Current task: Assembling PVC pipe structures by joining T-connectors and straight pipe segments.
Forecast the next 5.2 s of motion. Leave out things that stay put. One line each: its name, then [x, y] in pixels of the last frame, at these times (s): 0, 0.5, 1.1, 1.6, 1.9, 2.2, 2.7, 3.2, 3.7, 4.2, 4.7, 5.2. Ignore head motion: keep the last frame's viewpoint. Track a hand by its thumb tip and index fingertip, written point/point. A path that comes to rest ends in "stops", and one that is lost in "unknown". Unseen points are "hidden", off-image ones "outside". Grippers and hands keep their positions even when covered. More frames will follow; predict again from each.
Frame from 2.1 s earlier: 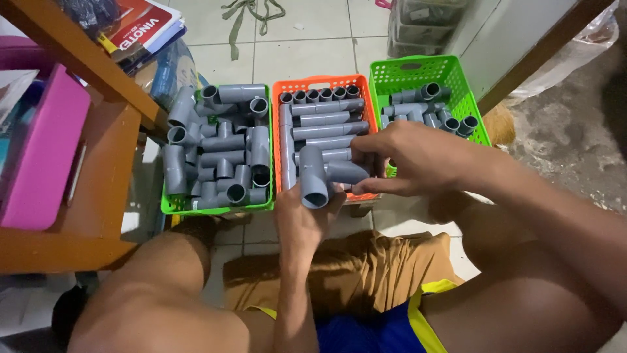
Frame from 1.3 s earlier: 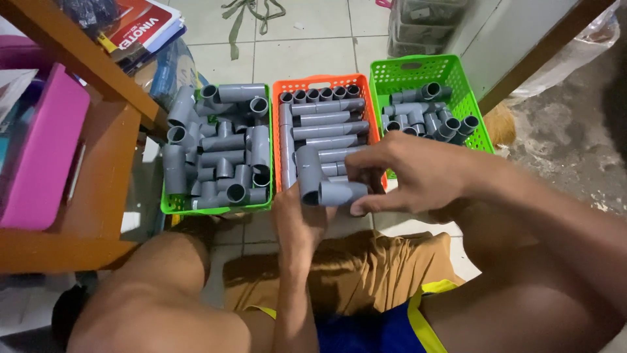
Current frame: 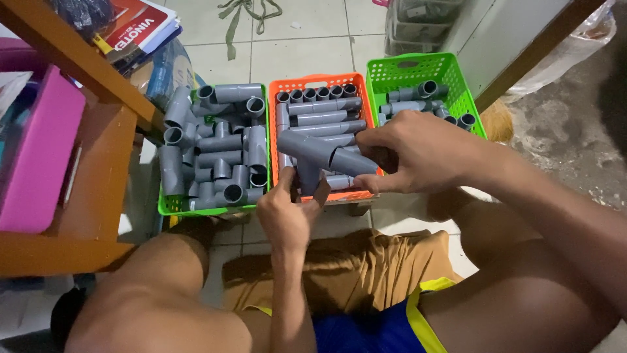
gray PVC T-connector: [307, 153] [307, 152] [307, 150] [307, 148] [308, 148] [309, 148] [307, 144] [316, 140] [309, 135] [305, 136] [303, 137] [315, 136]
short gray PVC pipe segment: [354, 164] [354, 160] [353, 157] [353, 155] [357, 155] [357, 154] [350, 144] [359, 145] [361, 149] [356, 148] [357, 148] [357, 140]
short gray PVC pipe segment: [308, 189] [307, 189] [310, 187] [308, 187] [310, 186] [310, 186] [308, 183] [303, 182] [298, 178] [294, 179] [292, 180] [303, 183]
left hand: [325, 176]/[306, 186] [323, 176]/[306, 187] [329, 177]/[309, 186] [327, 177]/[308, 186] [327, 176]/[307, 183] [326, 177]/[303, 179] [323, 175]/[307, 188] [322, 172]/[307, 172] [315, 170]/[292, 157] [312, 173]/[286, 158] [309, 172]/[282, 159] [325, 175]/[296, 159]
right hand: [355, 178]/[370, 168] [361, 178]/[376, 165] [362, 173]/[368, 164] [362, 171]/[369, 153] [366, 173]/[365, 146] [366, 171]/[364, 144] [357, 153]/[354, 151] [368, 164]/[367, 136] [368, 168]/[360, 139] [361, 168]/[368, 148] [358, 165]/[358, 144] [359, 157]/[367, 136]

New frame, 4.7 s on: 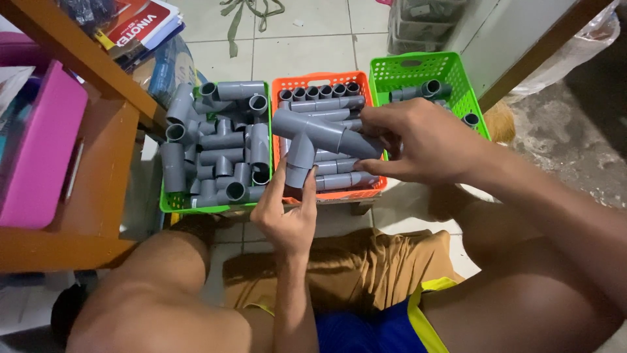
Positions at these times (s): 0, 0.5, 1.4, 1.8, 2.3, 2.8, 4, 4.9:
gray PVC T-connector: [307, 134] [319, 134] [340, 149] [349, 150] [349, 148] [313, 132] [323, 122] [309, 126]
short gray PVC pipe segment: [361, 146] [360, 138] [381, 123] [386, 126] [388, 112] [362, 133] [366, 131] [363, 150]
short gray PVC pipe segment: [295, 177] [307, 181] [302, 168] [314, 173] [320, 179] [308, 175] [313, 172] [297, 163]
left hand: [313, 170]/[285, 157] [329, 173]/[300, 157] [312, 175]/[300, 151] [323, 182]/[311, 153] [332, 183]/[321, 156] [326, 170]/[302, 154] [332, 174]/[323, 164] [306, 176]/[301, 161]
right hand: [362, 164]/[362, 142] [363, 155]/[371, 135] [395, 136]/[391, 106] [392, 138]/[386, 110] [402, 115]/[393, 90] [368, 152]/[377, 122] [365, 123]/[378, 156] [366, 166]/[382, 160]

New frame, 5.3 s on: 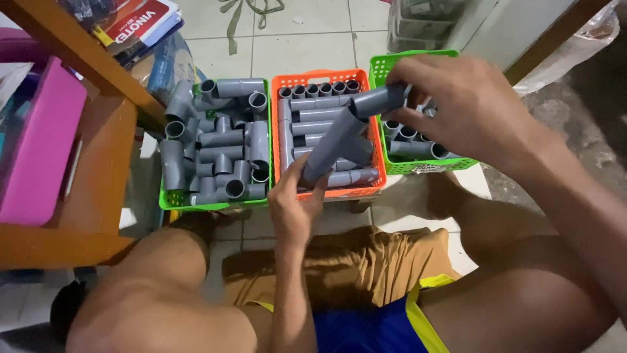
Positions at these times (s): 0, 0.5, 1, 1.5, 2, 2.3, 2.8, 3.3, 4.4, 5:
gray PVC T-connector: [338, 140] [348, 146] [341, 147] [341, 147] [335, 98] [318, 110] [317, 112] [291, 127] [321, 110] [344, 139]
short gray PVC pipe segment: [377, 101] [381, 121] [381, 116] [383, 123] [389, 98] [368, 117] [368, 118] [353, 139] [368, 112] [387, 120]
short gray PVC pipe segment: [312, 175] [317, 172] [307, 173] [299, 167] [272, 163] [302, 163] [302, 165] [282, 167] [314, 163] [295, 163]
left hand: [328, 176]/[311, 154] [327, 180]/[315, 158] [322, 180]/[309, 158] [311, 177]/[297, 156] [277, 178]/[261, 162] [311, 175]/[291, 165] [313, 178]/[288, 173] [291, 171]/[274, 172] [311, 172]/[306, 173] [300, 177]/[290, 158]
right hand: [395, 117]/[395, 84] [391, 122]/[389, 104] [394, 126]/[387, 97] [386, 133]/[379, 114] [377, 122]/[392, 94] [357, 140]/[376, 114] [362, 138]/[382, 116] [355, 162]/[375, 140] [362, 134]/[383, 111] [388, 138]/[384, 113]

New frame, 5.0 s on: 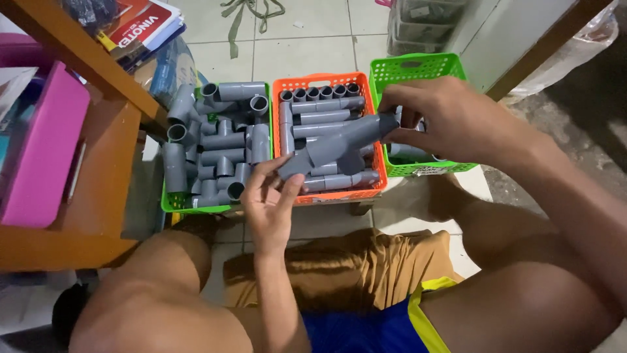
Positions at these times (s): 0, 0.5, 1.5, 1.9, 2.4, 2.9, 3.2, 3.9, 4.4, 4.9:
gray PVC T-connector: [344, 142] [350, 154] [318, 132] [333, 122] [317, 147] [327, 170] [325, 158] [326, 143] [265, 123] [332, 144]
short gray PVC pipe segment: [386, 123] [383, 128] [363, 127] [382, 122] [363, 150] [377, 161] [365, 156] [369, 140] [352, 134] [372, 103]
short gray PVC pipe segment: [295, 166] [315, 180] [320, 177] [288, 159] [296, 171] [297, 157] [301, 164] [308, 176] [266, 158] [300, 171]
left hand: [300, 179]/[290, 161] [325, 188]/[325, 166] [325, 176]/[318, 164] [298, 173]/[283, 158] [314, 180]/[295, 159] [308, 174]/[288, 157] [312, 173]/[290, 156] [325, 182]/[303, 166] [274, 168]/[261, 157] [312, 182]/[299, 158]
right hand: [387, 140]/[383, 116] [390, 143]/[375, 112] [368, 144]/[373, 115] [383, 139]/[381, 127] [364, 140]/[373, 175] [376, 152]/[379, 198] [359, 136]/[362, 191] [362, 116]/[356, 167] [369, 136]/[367, 134] [387, 112]/[369, 77]

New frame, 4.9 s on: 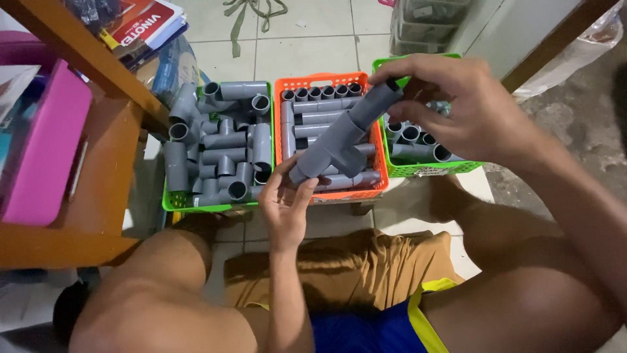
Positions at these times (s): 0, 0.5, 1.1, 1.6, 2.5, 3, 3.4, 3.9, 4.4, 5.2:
gray PVC T-connector: [335, 144] [340, 139] [319, 107] [311, 121] [327, 149] [291, 133] [300, 131] [328, 118] [349, 133] [350, 146]
short gray PVC pipe segment: [376, 103] [373, 107] [367, 93] [357, 111] [366, 130] [338, 143] [350, 142] [368, 122] [383, 109] [373, 112]
short gray PVC pipe segment: [303, 171] [305, 169] [313, 163] [309, 167] [318, 186] [290, 170] [292, 169] [315, 168] [302, 161] [328, 179]
left hand: [315, 181]/[302, 158] [314, 179]/[302, 163] [317, 176]/[304, 157] [316, 177]/[303, 162] [323, 188]/[317, 159] [303, 169]/[283, 173] [308, 172]/[285, 167] [329, 177]/[307, 169] [309, 174]/[293, 157] [342, 183]/[335, 162]
right hand: [391, 112]/[374, 76] [382, 118]/[369, 89] [369, 109]/[379, 86] [365, 133]/[372, 104] [376, 144]/[367, 118] [357, 167]/[358, 134] [358, 159]/[369, 136] [373, 140]/[370, 105] [401, 114]/[382, 92] [419, 91]/[372, 94]

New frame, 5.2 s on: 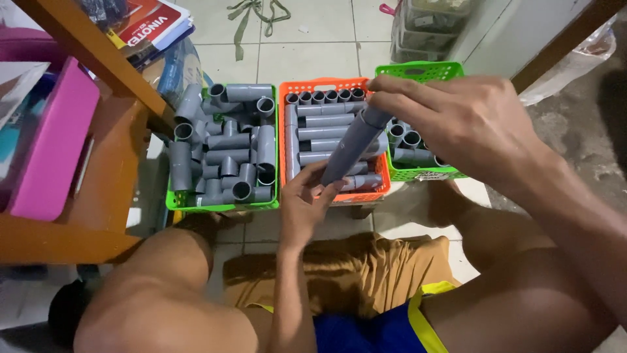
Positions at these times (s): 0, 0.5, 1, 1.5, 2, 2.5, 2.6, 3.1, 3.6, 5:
gray PVC T-connector: [353, 147] [321, 135] [323, 138] [336, 138] [354, 129] [336, 136] [339, 135] [339, 138] [334, 160] [339, 160]
short gray PVC pipe segment: [376, 114] [389, 92] [375, 128] [374, 130] [390, 153] [372, 156] [375, 156] [382, 151] [367, 171] [374, 166]
short gray PVC pipe segment: [330, 179] [325, 174] [324, 176] [333, 182] [312, 159] [313, 171] [311, 172] [319, 177] [321, 199] [330, 201]
left hand: [344, 184]/[337, 163] [330, 181]/[330, 164] [332, 182]/[330, 170] [341, 185]/[344, 175] [324, 172]/[320, 161] [327, 174]/[320, 157] [326, 173]/[319, 157] [338, 176]/[319, 163] [337, 201]/[316, 207] [353, 196]/[333, 201]
right hand: [421, 95]/[376, 96] [407, 106]/[401, 65] [386, 142]/[374, 112] [372, 144]/[364, 113] [399, 155]/[382, 171] [382, 154]/[373, 170] [382, 154]/[374, 159] [382, 160]/[385, 146] [367, 176]/[385, 168] [378, 184]/[364, 152]

